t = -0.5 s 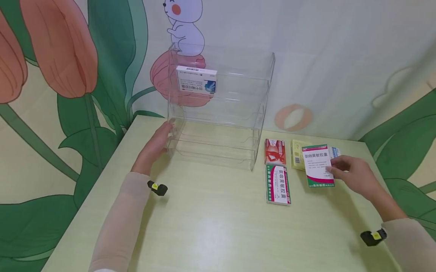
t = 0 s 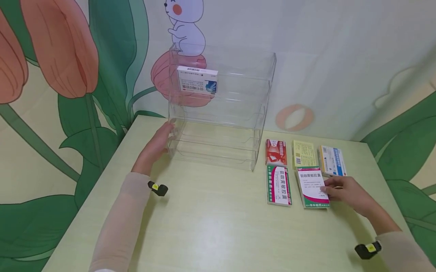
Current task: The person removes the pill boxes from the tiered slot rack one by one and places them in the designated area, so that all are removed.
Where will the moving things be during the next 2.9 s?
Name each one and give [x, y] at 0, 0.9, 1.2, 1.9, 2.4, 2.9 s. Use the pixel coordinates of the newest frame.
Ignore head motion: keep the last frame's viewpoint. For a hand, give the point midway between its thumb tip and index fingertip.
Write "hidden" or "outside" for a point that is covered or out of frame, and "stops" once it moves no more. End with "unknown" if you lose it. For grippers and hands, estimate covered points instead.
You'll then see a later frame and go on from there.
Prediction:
right hand: [312, 183] [311, 187] [312, 188] [267, 134] [228, 95] [203, 80]

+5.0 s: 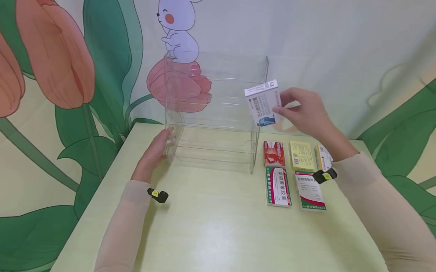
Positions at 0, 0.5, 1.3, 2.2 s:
white pill box with blue graphic: [264, 104] [320, 145] [342, 190] [341, 199]
right hand: [272, 107] [321, 145] [341, 184] [340, 190]

